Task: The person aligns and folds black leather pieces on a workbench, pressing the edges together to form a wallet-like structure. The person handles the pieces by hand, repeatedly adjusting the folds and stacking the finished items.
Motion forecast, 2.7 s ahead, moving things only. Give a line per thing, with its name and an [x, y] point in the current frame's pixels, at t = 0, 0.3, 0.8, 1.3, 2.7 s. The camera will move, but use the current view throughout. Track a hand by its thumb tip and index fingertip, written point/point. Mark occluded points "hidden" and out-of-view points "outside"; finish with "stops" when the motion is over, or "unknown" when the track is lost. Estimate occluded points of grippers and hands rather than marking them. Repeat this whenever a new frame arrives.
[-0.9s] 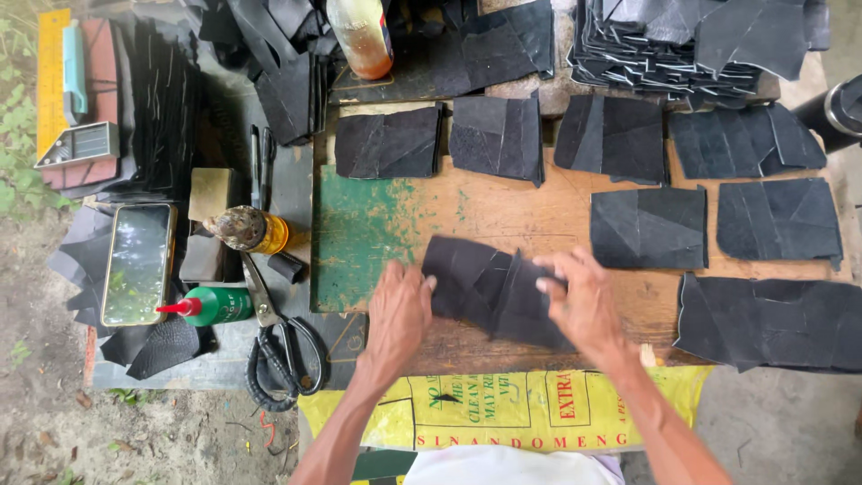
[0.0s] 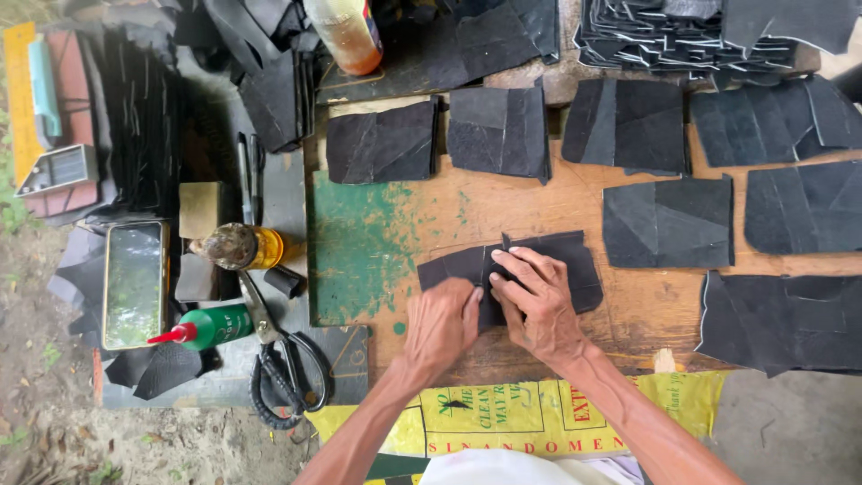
black patchwork leather piece: [509, 280] [510, 279] [509, 278] [510, 281] [512, 300]
left hand: [482, 279]/[472, 291] [482, 280]/[474, 292] [479, 278]/[470, 293] [480, 270]/[471, 284] [457, 307]/[447, 322]
right hand: [499, 292]/[497, 277] [501, 290]/[497, 275] [498, 291]/[494, 277] [499, 291]/[497, 278] [467, 312]/[459, 295]

